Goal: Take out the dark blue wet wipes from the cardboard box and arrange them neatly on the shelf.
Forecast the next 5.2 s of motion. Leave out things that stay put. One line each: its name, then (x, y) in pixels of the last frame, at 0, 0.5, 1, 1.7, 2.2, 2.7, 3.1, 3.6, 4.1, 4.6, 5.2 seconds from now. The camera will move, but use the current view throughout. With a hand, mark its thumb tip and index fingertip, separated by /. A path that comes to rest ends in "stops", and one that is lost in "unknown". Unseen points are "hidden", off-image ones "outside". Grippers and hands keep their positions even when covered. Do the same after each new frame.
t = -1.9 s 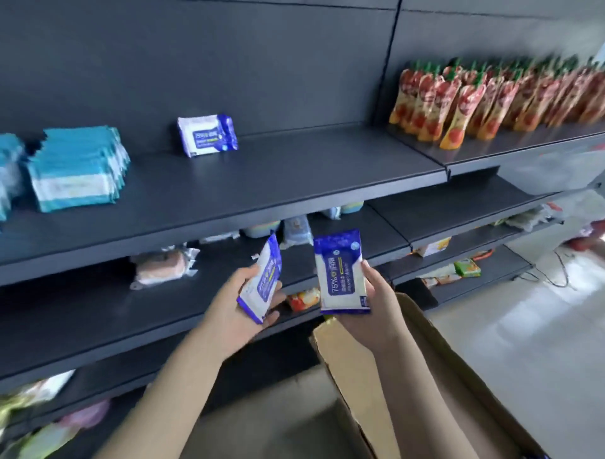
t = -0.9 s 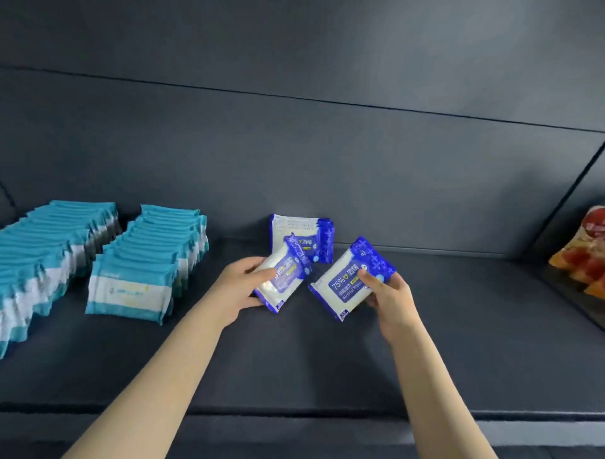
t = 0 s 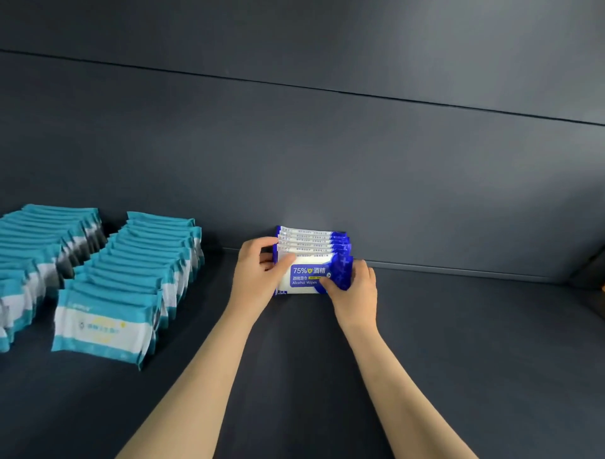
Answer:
left hand: (288, 253)/(277, 239) (290, 266)/(278, 241) (278, 251)/(260, 217) outside unknown
right hand: (322, 278)/(339, 268) (317, 278)/(341, 269) (367, 267)/(378, 254) outside unknown

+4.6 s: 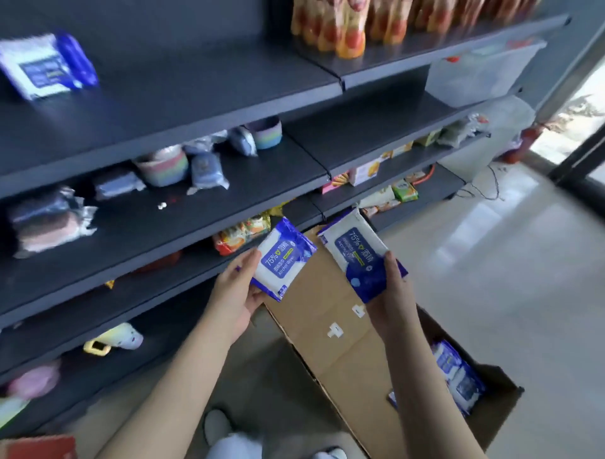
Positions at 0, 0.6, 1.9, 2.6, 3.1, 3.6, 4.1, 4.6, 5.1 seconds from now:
dark blue wet wipes pack: (283, 258) (4, 153) (38, 55) hidden hidden hidden hidden hidden hidden
dark blue wet wipes pack: (360, 255) (127, 136) (68, 82) (69, 76) stops
dark blue wet wipes pack: (427, 415) (427, 415) (427, 415) (427, 415) (427, 415) (427, 415) (427, 415) (427, 415) (418, 404)
left hand: (259, 252)/(264, 249) outside (37, 79)/(1, 50) outside (34, 131)/(50, 121) (218, 268)/(229, 263) (359, 352)/(356, 350) (402, 385)/(392, 375) (402, 384)/(396, 380)
right hand: (383, 253)/(369, 253) (120, 129)/(122, 125) (60, 67)/(74, 54) (53, 32)/(66, 30) (133, 126)/(151, 129) (307, 324)/(320, 323) (454, 418)/(437, 421) (444, 415)/(440, 420) (429, 415)/(429, 424)

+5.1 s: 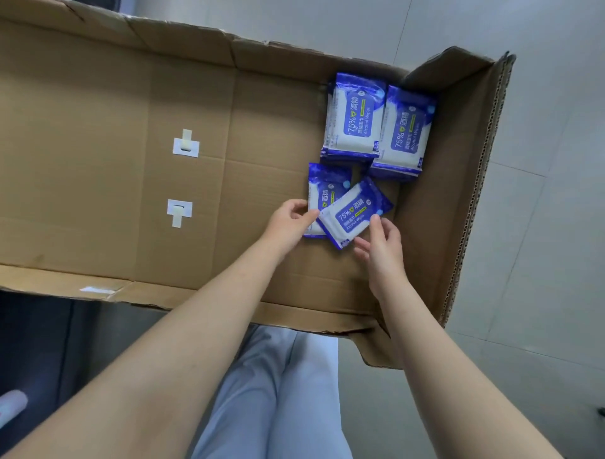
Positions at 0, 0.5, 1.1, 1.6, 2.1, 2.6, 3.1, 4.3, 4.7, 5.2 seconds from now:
dark blue wet wipes pack: (327, 196) (302, 223) hidden hidden hidden hidden hidden hidden hidden hidden
left hand: (317, 210)/(309, 205) (291, 235)/(291, 237) unknown
right hand: (372, 218)/(380, 220) (355, 223)/(358, 225) unknown

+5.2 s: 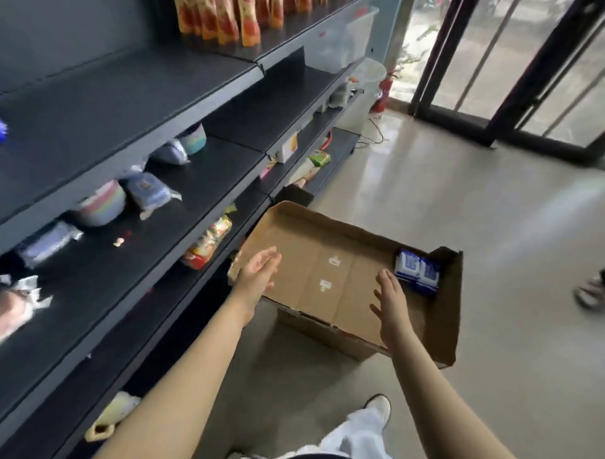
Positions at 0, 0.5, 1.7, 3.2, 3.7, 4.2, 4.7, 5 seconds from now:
dark blue wet wipes pack: (408, 265) (408, 265) (403, 261) outside outside outside outside outside
dark blue wet wipes pack: (429, 274) (429, 274) (423, 272) (125, 140) (27, 107) outside outside outside
left hand: (280, 254)/(279, 248) (382, 274)/(378, 274) (394, 264)/(392, 261) outside outside outside outside outside
right hand: (381, 269)/(382, 267) (449, 285)/(442, 292) (426, 276)/(428, 281) (141, 141)/(150, 138) (43, 109)/(45, 100) outside outside outside

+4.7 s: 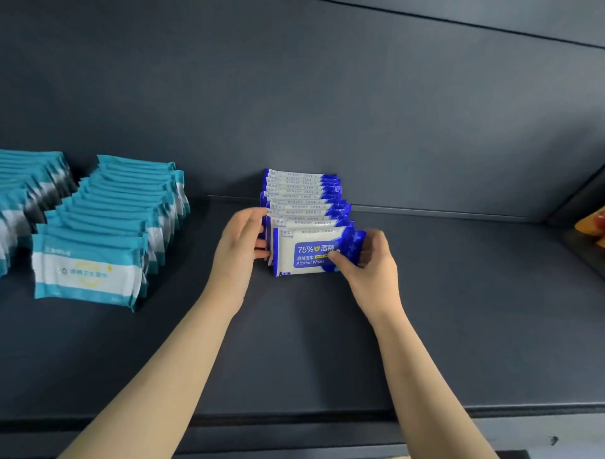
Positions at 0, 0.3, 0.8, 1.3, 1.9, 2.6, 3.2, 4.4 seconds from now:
dark blue wet wipes pack: (317, 250) (312, 249) (300, 253) stops
left hand: (261, 213)/(270, 211) (289, 245)/(272, 213) (261, 238)/(239, 198) outside outside outside outside outside
right hand: (331, 251)/(351, 238) (323, 253)/(344, 235) (379, 245)/(391, 228) outside unknown

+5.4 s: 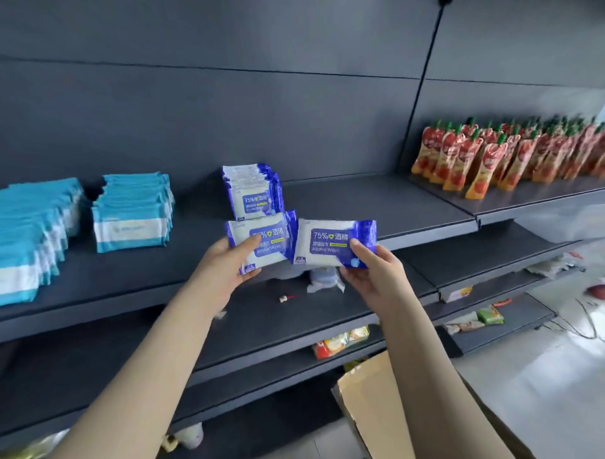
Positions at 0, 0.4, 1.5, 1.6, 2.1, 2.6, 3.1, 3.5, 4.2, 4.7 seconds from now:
dark blue wet wipes pack: (262, 241) (251, 211) (257, 190) (257, 189) hidden hidden hidden hidden hidden hidden
dark blue wet wipes pack: (335, 243) (305, 210) (262, 205) (262, 204) (263, 205) (263, 205) hidden hidden hidden hidden
left hand: (258, 237)/(259, 231) (243, 212)/(236, 202) (246, 205)/(233, 189) (246, 206)/(231, 189) (251, 201)/(248, 190) (401, 366)/(399, 354) outside outside outside outside
right hand: (349, 243)/(348, 243) (313, 210)/(316, 202) (271, 205)/(283, 197) (271, 204)/(283, 195) (327, 203)/(328, 197) (521, 444)/(517, 434) outside outside outside outside

